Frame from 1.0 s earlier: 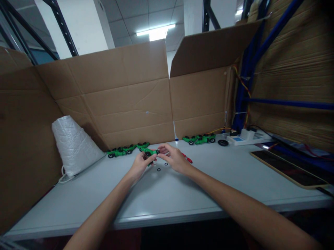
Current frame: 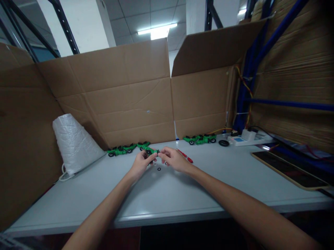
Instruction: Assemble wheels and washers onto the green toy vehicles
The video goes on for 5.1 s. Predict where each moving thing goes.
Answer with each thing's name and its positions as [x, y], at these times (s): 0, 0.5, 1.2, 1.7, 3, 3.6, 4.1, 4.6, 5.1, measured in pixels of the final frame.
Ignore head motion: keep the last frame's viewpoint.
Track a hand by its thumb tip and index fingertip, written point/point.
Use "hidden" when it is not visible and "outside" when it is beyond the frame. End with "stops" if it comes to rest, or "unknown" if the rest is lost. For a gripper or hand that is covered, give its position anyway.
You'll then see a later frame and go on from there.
green toy car: [150, 152] [151, 152] [151, 153] [151, 154] [151, 159] [151, 158] [140, 151] [140, 150] [138, 149]
left hand: [158, 153]/[157, 152] [158, 153]/[157, 153] [157, 155]/[157, 156] [158, 156]/[158, 156] [156, 154]/[155, 161] [156, 152]/[154, 159] [143, 146]/[142, 152] stops
right hand: [159, 154]/[160, 158] [159, 155]/[160, 156] [159, 157]/[160, 158] [160, 161]/[159, 158] [157, 161]/[162, 164] [157, 158]/[160, 161] [161, 166]/[154, 166] [165, 169]/[153, 169] [167, 169]/[155, 168]

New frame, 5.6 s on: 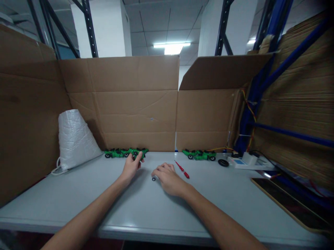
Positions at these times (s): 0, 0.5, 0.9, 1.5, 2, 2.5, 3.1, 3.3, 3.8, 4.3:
green toy car: [137, 156] [137, 154] [142, 157] [141, 157] [144, 160] [145, 159] [143, 159] [144, 161] [149, 162] [149, 164]
small white washer: hidden hidden hidden hidden hidden [156, 168] [156, 165] [156, 164] [155, 163] [157, 160]
left hand: [143, 151]/[141, 159] [143, 151]/[141, 158] [146, 154]/[145, 159] [150, 158]/[146, 157] [152, 162]/[148, 159] [151, 161]/[149, 158] [151, 161]/[142, 153] [151, 161]/[142, 154] [152, 162]/[150, 157] [153, 165]/[151, 158]
right hand: [162, 178]/[152, 178] [161, 177]/[153, 177] [160, 177]/[153, 179] [157, 176]/[153, 176] [157, 175]/[156, 176] [156, 169]/[157, 171] [157, 165]/[157, 168] [157, 164]/[156, 167] [157, 163]/[154, 166] [159, 160]/[157, 163]

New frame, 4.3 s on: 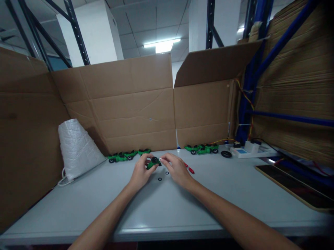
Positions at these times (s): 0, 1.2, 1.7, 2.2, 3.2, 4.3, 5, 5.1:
green toy car: [153, 164] [154, 165] [156, 166] [156, 168] [156, 167] [155, 168] stops
black toy wheel: [155, 160] [158, 162] [156, 162] [157, 165] [158, 166] [157, 167] hidden hidden
small white washer: [160, 160] [162, 160] [164, 156] [164, 158] [162, 160] [160, 163] [160, 168] [160, 168]
left hand: [157, 165]/[154, 158] [159, 167]/[159, 160] [158, 167]/[157, 160] [158, 171]/[158, 163] [159, 173]/[157, 164] [159, 172]/[158, 165] [161, 174]/[159, 169] [161, 174]/[159, 168]
right hand: [162, 160]/[161, 163] [163, 161]/[159, 159] [166, 159]/[161, 156] [165, 160]/[163, 158] [163, 161]/[162, 161] [163, 164]/[159, 165] [161, 167]/[159, 168] [161, 168]/[160, 169]

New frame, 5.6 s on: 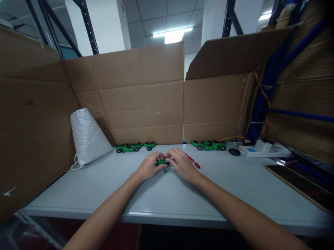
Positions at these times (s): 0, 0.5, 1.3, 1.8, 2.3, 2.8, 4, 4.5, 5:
green toy car: [162, 162] [162, 161] [166, 158] [167, 159] [167, 157] [167, 158] [167, 157] [169, 155] [167, 158]
left hand: [167, 166]/[165, 160] [167, 166]/[166, 160] [166, 162]/[170, 153] [167, 163]/[172, 154] [166, 161]/[171, 152] [167, 161]/[172, 152] [167, 160]/[172, 151] [167, 161]/[173, 151] [170, 163]/[171, 148]
right hand: [168, 159]/[167, 159] [168, 159]/[166, 156] [169, 158]/[165, 158] [170, 159]/[170, 159] [168, 156]/[167, 158] [169, 156]/[169, 157] [169, 156]/[168, 155] [169, 156]/[166, 150] [168, 157]/[166, 146]

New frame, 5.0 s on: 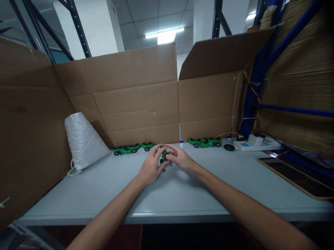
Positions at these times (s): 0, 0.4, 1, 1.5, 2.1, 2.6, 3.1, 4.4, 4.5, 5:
green toy car: [164, 158] [166, 157] [165, 152] [162, 155] [163, 155] [161, 154] [153, 154] [156, 161] stops
left hand: [168, 162]/[168, 148] [168, 162]/[170, 150] [166, 160]/[169, 151] [166, 160]/[166, 152] [165, 160]/[167, 152] [163, 157]/[165, 150] [157, 157]/[158, 152] [160, 161]/[162, 160] [162, 162]/[161, 160] [156, 158]/[154, 155]
right hand: [166, 156]/[163, 146] [167, 155]/[162, 147] [166, 154]/[166, 144] [166, 155]/[161, 147] [167, 156]/[163, 150] [167, 153]/[163, 150] [179, 151]/[175, 151] [171, 166]/[169, 164] [171, 166]/[169, 165] [172, 160]/[170, 160]

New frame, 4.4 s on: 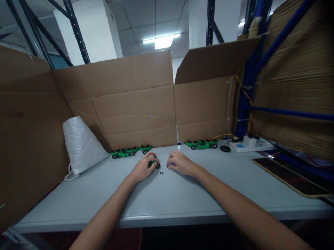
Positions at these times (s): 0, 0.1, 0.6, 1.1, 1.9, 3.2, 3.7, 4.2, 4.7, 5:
green toy car: [153, 164] [154, 164] [154, 163] [155, 164] [157, 159] [159, 157] stops
left hand: [157, 164]/[160, 162] [159, 164]/[159, 163] [154, 161]/[152, 158] [158, 166]/[156, 163] [158, 162]/[158, 150] [160, 160]/[159, 155] [161, 161]/[160, 156] [161, 160]/[160, 155] [160, 158]/[158, 153] [160, 158]/[159, 152]
right hand: [169, 168]/[167, 166] [169, 168]/[167, 167] [169, 163]/[168, 163] [167, 163]/[168, 163] [167, 156]/[165, 156] [165, 151]/[165, 154] [166, 149]/[167, 152] [167, 149]/[168, 152] [166, 149]/[164, 147] [166, 151]/[165, 151]

